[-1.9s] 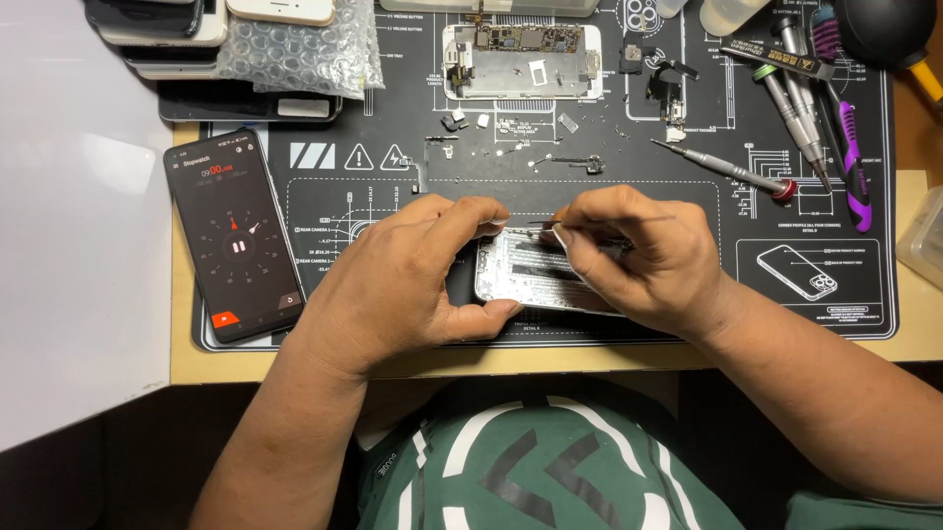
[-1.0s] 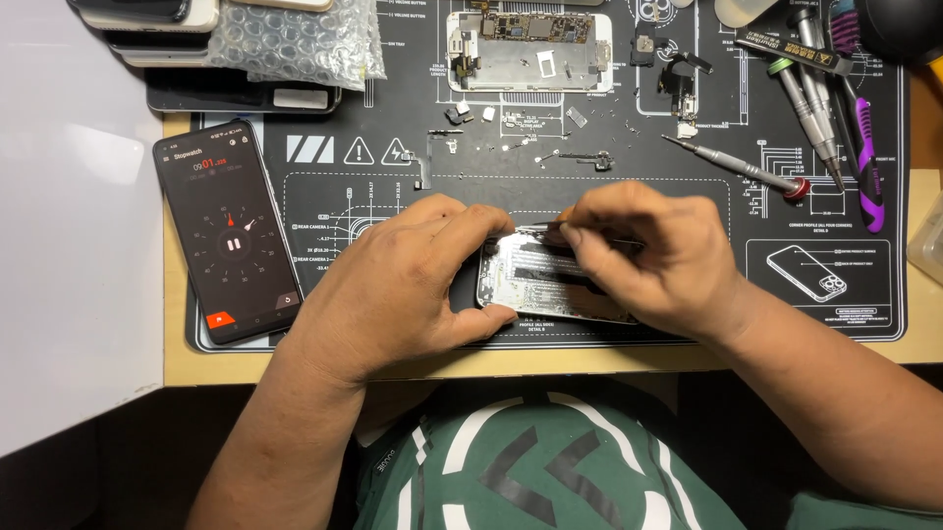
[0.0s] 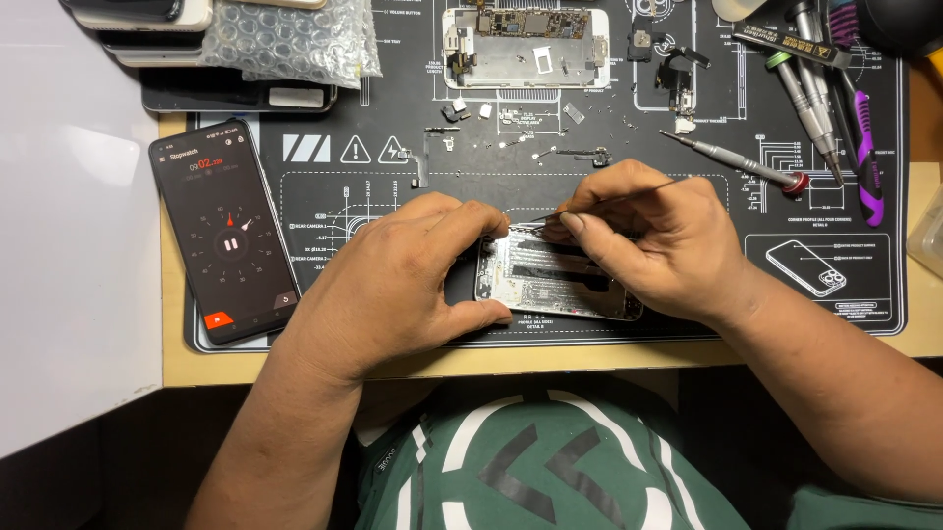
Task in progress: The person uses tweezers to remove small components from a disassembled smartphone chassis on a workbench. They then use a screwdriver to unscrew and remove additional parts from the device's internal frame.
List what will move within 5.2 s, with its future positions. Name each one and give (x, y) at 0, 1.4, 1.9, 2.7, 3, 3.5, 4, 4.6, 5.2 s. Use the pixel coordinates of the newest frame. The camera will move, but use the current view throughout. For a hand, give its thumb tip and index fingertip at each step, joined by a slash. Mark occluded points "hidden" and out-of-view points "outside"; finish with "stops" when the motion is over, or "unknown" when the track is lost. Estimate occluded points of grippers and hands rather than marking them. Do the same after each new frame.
silver empty phone chassis: (560, 272) (563, 273) (570, 261) (580, 254) (575, 267) stops
black tweezers: (607, 200) (619, 241) (643, 195) (665, 177) (658, 183) (628, 260) (620, 264) (612, 252) (619, 193)
left hand: (505, 317)/(496, 232) (504, 314)/(497, 230) (521, 291)/(498, 229) (524, 283)/(501, 221) (520, 314)/(503, 227) stops
right hand: (574, 223)/(577, 208) (575, 248)/(580, 225) (592, 216)/(601, 195) (615, 198)/(624, 181) (612, 203)/(615, 188) (589, 257)/(578, 249) (580, 256)/(573, 251) (571, 262)/(576, 257) (578, 215)/(572, 226)

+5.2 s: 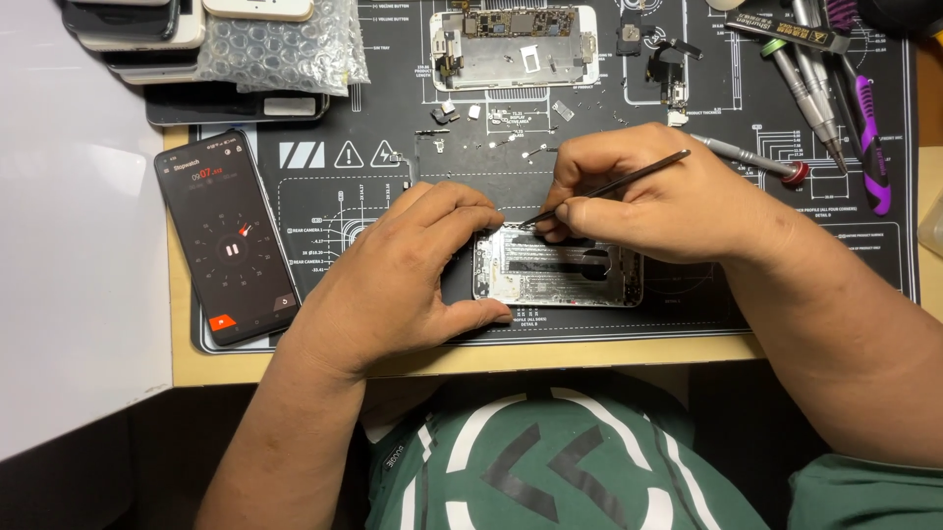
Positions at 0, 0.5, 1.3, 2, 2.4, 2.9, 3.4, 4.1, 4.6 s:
silver empty phone chassis: (558, 265) (560, 261) (554, 242) (557, 246) (557, 247) (556, 250) (552, 251) (553, 267) (553, 267)
black tweezers: (606, 188) (606, 184) (604, 220) (605, 214) (595, 234) (602, 203) (663, 175) (655, 141) (627, 161)
left hand: (511, 317)/(498, 222) (511, 313)/(497, 216) (514, 279)/(491, 198) (517, 285)/(495, 200) (514, 289)/(494, 199) (511, 291)/(491, 201) (509, 288)/(490, 206) (411, 175)/(421, 157) (389, 156)/(396, 155)
right hand: (566, 211)/(560, 222) (563, 208)/(559, 219) (565, 213)/(550, 210) (561, 209)/(549, 210) (555, 230)/(582, 240) (556, 199)/(558, 217) (594, 186)/(582, 176) (617, 150)/(599, 125) (601, 166)/(598, 155)

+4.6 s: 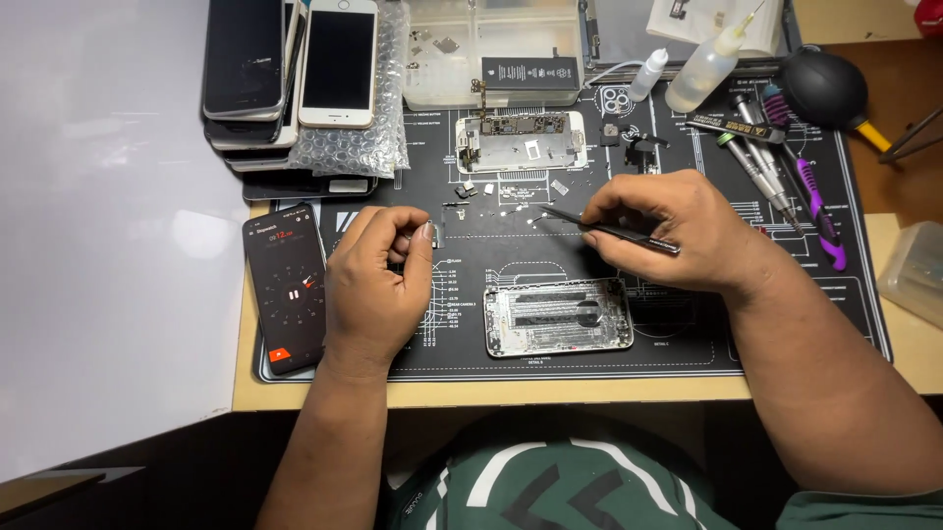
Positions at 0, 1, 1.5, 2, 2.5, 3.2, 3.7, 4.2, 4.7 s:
black tweezers: (611, 231) (603, 241) (591, 256) (590, 237) (585, 242) (589, 239) (592, 277) (591, 278) (652, 285)
left hand: (421, 227)/(427, 226) (447, 243)/(446, 233) (488, 266)/(501, 249) (500, 277)/(509, 262) (501, 278)/(504, 279) (502, 281)/(496, 286) (484, 265)/(482, 277) (483, 265)/(482, 282) (520, 312)/(514, 281)
right hand: (591, 235)/(588, 227) (580, 240)/(571, 239) (569, 258)/(564, 258) (580, 237)/(573, 240) (578, 241)/(573, 247) (577, 239)/(568, 238) (564, 286)/(565, 276) (566, 287)/(560, 280) (627, 300)/(617, 289)

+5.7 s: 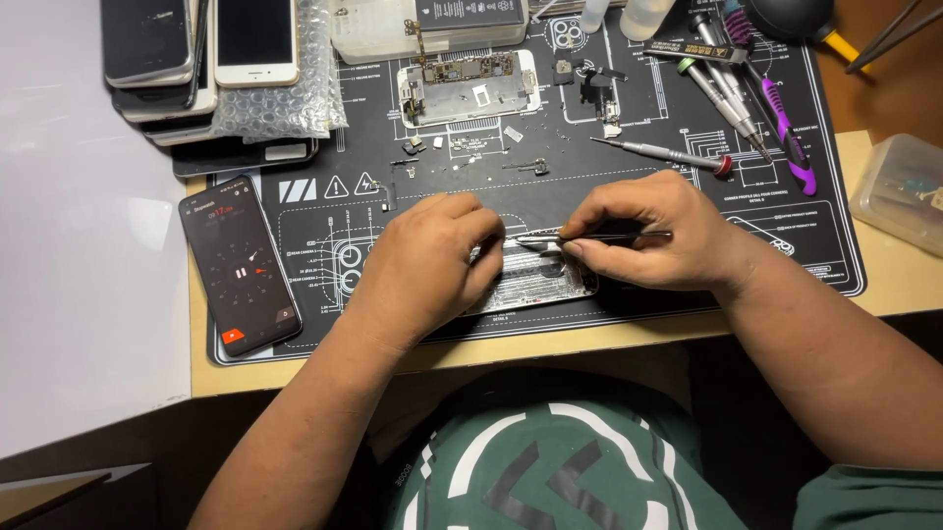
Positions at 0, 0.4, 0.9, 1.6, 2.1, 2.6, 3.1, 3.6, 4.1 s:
silver empty phone chassis: (523, 272) (525, 271) (523, 268) (499, 266) (498, 265) (494, 267) (491, 270) stops
black tweezers: (594, 237) (593, 242) (642, 192) (612, 206) stops
silver screwdriver with red cap: (666, 153) (666, 153) (666, 153) (666, 153) (659, 151) (605, 114) (539, 173) (477, 205) (486, 202)
left hand: (499, 244)/(492, 240) (500, 239)/(489, 240) (490, 240)/(478, 249) (459, 257)/(453, 268) (459, 259)/(456, 265) (457, 258)/(454, 267) (455, 258)/(457, 258) stops
right hand: (569, 243)/(563, 238) (571, 246)/(565, 246) (624, 209)/(607, 192) (654, 195)/(633, 168) (636, 155)/(641, 146) (557, 120)/(567, 92) (497, 184)/(487, 173) (458, 206)/(440, 192) (468, 206)/(449, 195)

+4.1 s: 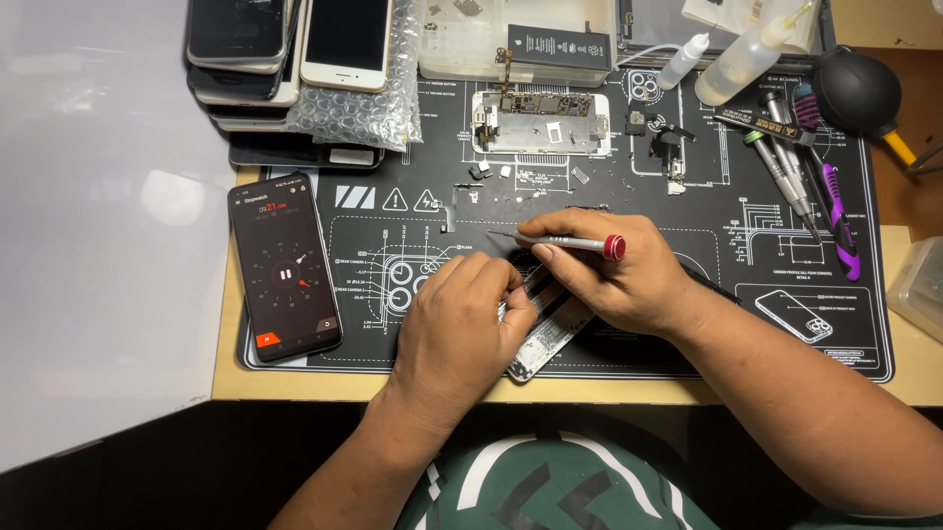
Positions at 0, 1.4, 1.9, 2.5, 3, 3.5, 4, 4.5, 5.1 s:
silver screwdriver with red cap: (560, 241) (649, 294) (646, 294) (648, 294) (646, 293) (644, 293) (678, 299) (661, 323) (617, 330)
left hand: (513, 289)/(512, 289) (543, 300)/(536, 276) (538, 293)/(534, 289) (541, 289)/(533, 290) (541, 289)/(533, 290) (543, 293)/(531, 288) (529, 290)/(528, 276) (524, 281)/(525, 281) (524, 282)/(529, 284)
right hand: (543, 243)/(523, 228) (604, 298)/(582, 292) (602, 299)/(579, 291) (601, 300)/(579, 291) (602, 300)/(579, 292) (599, 298)/(577, 289) (628, 306)/(624, 301) (635, 332)/(619, 299) (612, 338)/(591, 317)

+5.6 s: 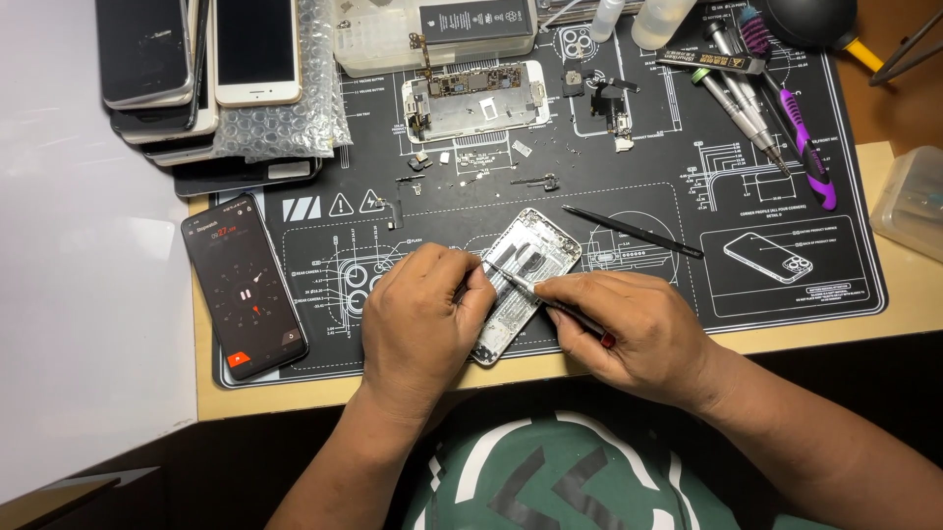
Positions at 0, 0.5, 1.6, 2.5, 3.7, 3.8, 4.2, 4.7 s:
silver screwdriver with red cap: (553, 303) (551, 294) (544, 298) (505, 227) (506, 219) (507, 221) (501, 224) (510, 248)
left hand: (470, 269)/(478, 271) (470, 269)/(478, 271) (469, 270)/(477, 271) (393, 249)/(409, 228) (421, 248)/(413, 226) (419, 250)/(412, 227) (421, 250)/(414, 226) (434, 249)/(431, 238)
right hand: (560, 309)/(536, 294) (559, 303)/(562, 296) (545, 300)/(548, 296) (490, 235)/(491, 223) (500, 227)/(490, 213) (495, 230)/(488, 215) (496, 232)/(486, 221) (498, 254)/(485, 245)

